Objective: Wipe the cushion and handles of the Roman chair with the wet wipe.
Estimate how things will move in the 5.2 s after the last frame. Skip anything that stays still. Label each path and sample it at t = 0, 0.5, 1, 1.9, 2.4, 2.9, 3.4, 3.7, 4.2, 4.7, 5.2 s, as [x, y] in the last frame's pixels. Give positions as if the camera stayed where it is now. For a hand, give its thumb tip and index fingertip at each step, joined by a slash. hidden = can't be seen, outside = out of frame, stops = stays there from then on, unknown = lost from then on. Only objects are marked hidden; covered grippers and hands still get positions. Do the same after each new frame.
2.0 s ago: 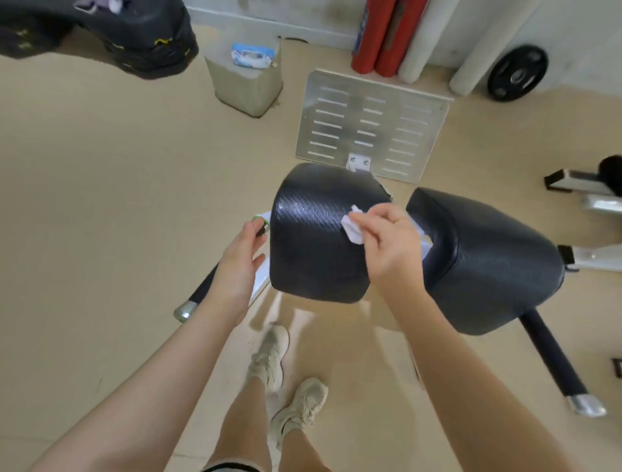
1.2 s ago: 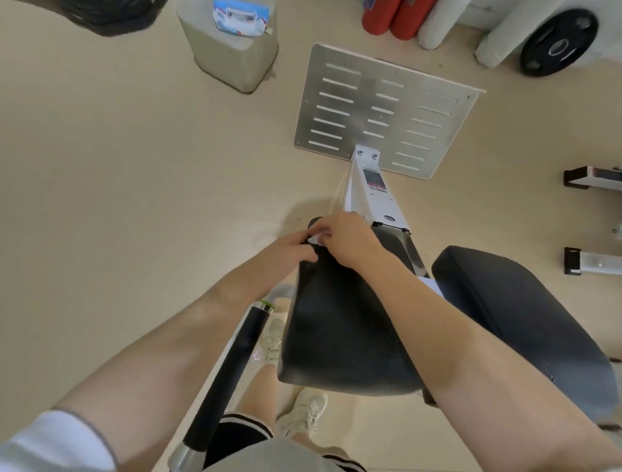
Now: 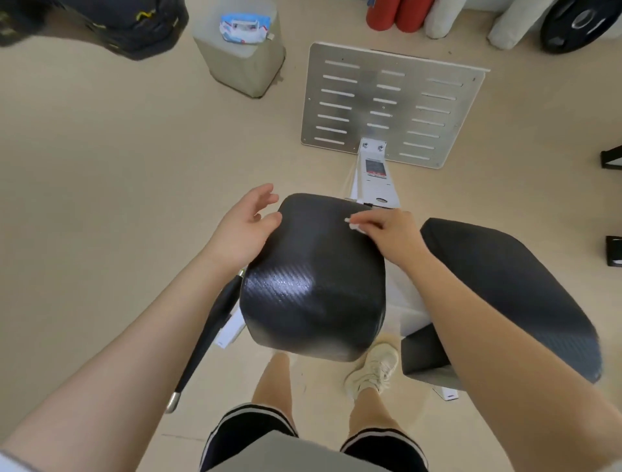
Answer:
white wet wipe: [356, 226] [459, 329] [592, 351] [513, 322] [457, 334] [467, 334] [370, 253] [273, 203] [274, 217] [274, 228] [355, 200]
left hand: [276, 212]/[272, 182] [409, 281]/[439, 275] [579, 337]/[584, 337] [494, 293]/[493, 309] [444, 287]/[450, 293] [433, 320]/[450, 311] [352, 234]/[348, 231] [252, 211]/[245, 196] [265, 246]/[263, 235] [266, 239]/[273, 235] [285, 218]/[294, 213]
right hand: [362, 222]/[350, 218] [466, 328]/[465, 324] [598, 347]/[612, 332] [522, 294]/[537, 314] [472, 329]/[450, 313] [508, 349]/[481, 336] [377, 256]/[361, 227] [272, 190]/[262, 191] [280, 212]/[264, 234] [282, 209]/[267, 233] [358, 194]/[342, 207]

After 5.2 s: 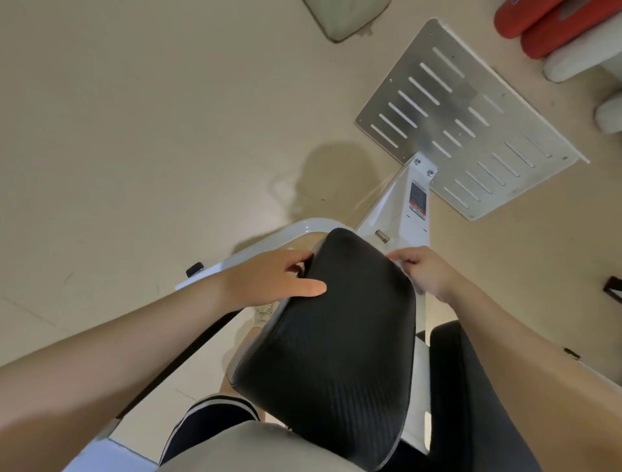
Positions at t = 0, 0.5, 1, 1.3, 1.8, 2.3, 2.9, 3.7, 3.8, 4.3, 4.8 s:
white wet wipe: [398, 263] [407, 268] [417, 350] [422, 379] [385, 440] [330, 447] [309, 418] [228, 343] [239, 333] [184, 301] [82, 403]
left hand: [328, 284]/[337, 274] [325, 284]/[338, 267] [326, 286]/[328, 274] [314, 294]/[315, 305] [276, 367]/[264, 306] [242, 388]/[253, 347] [242, 379]/[254, 347] [130, 364]/[145, 366] [130, 360]/[153, 355] [133, 376]/[164, 355] [112, 365]/[152, 356]
right hand: [405, 259]/[379, 260] [410, 274]/[401, 264] [408, 360]/[401, 332] [417, 381]/[412, 356] [398, 441]/[392, 414] [340, 454]/[348, 432] [307, 414]/[304, 413] [240, 384]/[234, 360] [244, 372]/[244, 358] [197, 326]/[195, 300] [114, 401]/[98, 395]

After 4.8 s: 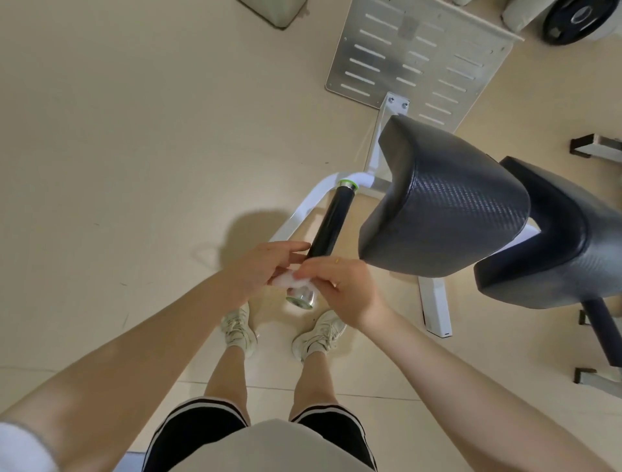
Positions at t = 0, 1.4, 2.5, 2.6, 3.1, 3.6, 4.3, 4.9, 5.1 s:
white wet wipe: [290, 280] [330, 251] outside [618, 168] [504, 161] [527, 162] [528, 168] [536, 182] [567, 182]
left hand: [288, 259]/[311, 246] [311, 216]/[330, 216] [585, 181]/[558, 168] [572, 179]/[540, 167] [544, 182]/[519, 175] [541, 181]/[528, 177] [534, 167]/[531, 166] [559, 136]/[546, 165] [566, 152]/[540, 180]
right hand: [314, 268]/[299, 269] [353, 254]/[336, 246] outside [621, 152]/[605, 161] [520, 160]/[504, 161] [538, 159]/[526, 165] [543, 166]/[524, 171] [552, 174]/[529, 172] [581, 179]/[563, 186]

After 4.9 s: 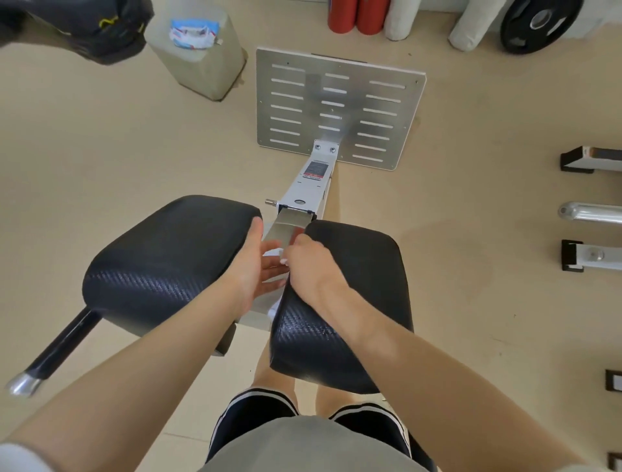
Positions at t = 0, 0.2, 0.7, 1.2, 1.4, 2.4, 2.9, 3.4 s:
white wet wipe: [284, 259] [356, 249] [290, 275] [310, 273] [288, 284] [362, 312] [389, 335] [332, 345]
left hand: [261, 218]/[291, 240] [274, 233]/[298, 254] [272, 239]/[300, 256] [270, 246]/[294, 259] [264, 256]/[292, 268] [264, 275]/[290, 276] [263, 304]/[283, 294] [256, 344]/[278, 325]
right hand: [294, 251]/[287, 246] [364, 247]/[360, 251] [306, 277]/[292, 282] [323, 279]/[315, 270] [306, 292]/[295, 269] [369, 337]/[366, 316] [388, 337]/[379, 347] [329, 347]/[327, 351]

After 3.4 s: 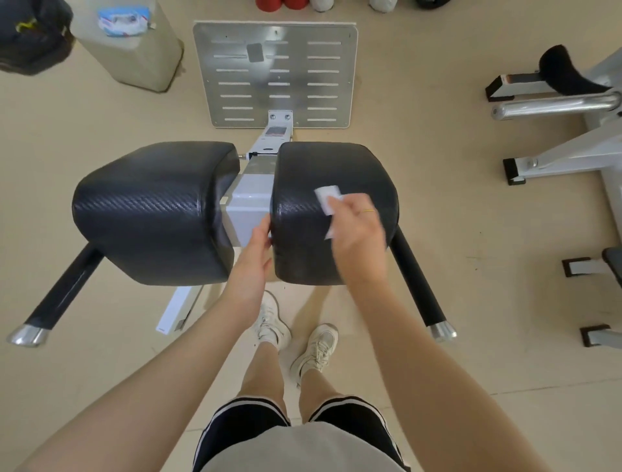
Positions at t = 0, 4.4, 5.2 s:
white wet wipe: [328, 201] [327, 257] [294, 277]
left hand: [260, 220]/[276, 207] [255, 256]/[276, 241] [184, 253]/[221, 263]
right hand: [326, 203]/[325, 211] [340, 266]/[333, 257] [308, 270]/[300, 269]

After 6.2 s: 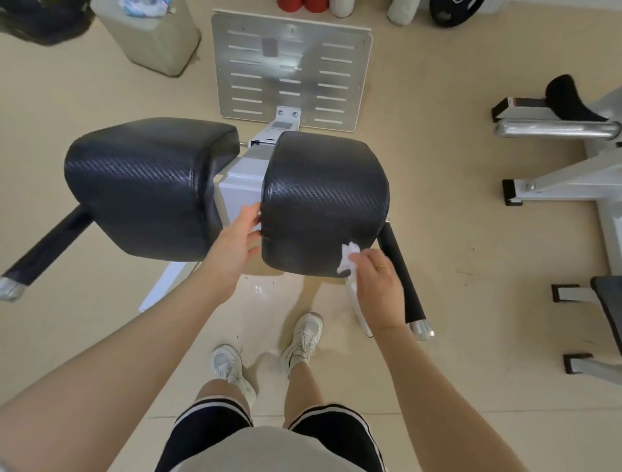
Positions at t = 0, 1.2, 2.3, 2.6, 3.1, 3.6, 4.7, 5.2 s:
white wet wipe: [348, 258] [278, 161] [300, 136] [305, 131] [331, 133] [359, 136] [380, 152] [383, 185]
left hand: [251, 201]/[263, 197] [236, 157]/[248, 159] [285, 151]/[280, 155] [290, 138]/[282, 132] [294, 138]/[281, 131] [292, 140]/[284, 135] [274, 144]/[283, 152] [268, 172]/[278, 161]
right hand: [362, 271]/[350, 258] [266, 148]/[262, 162] [267, 141]/[277, 149] [301, 128]/[310, 128] [316, 132]/[323, 132] [355, 143]/[361, 147] [373, 147]/[367, 160] [385, 197]/[375, 192]

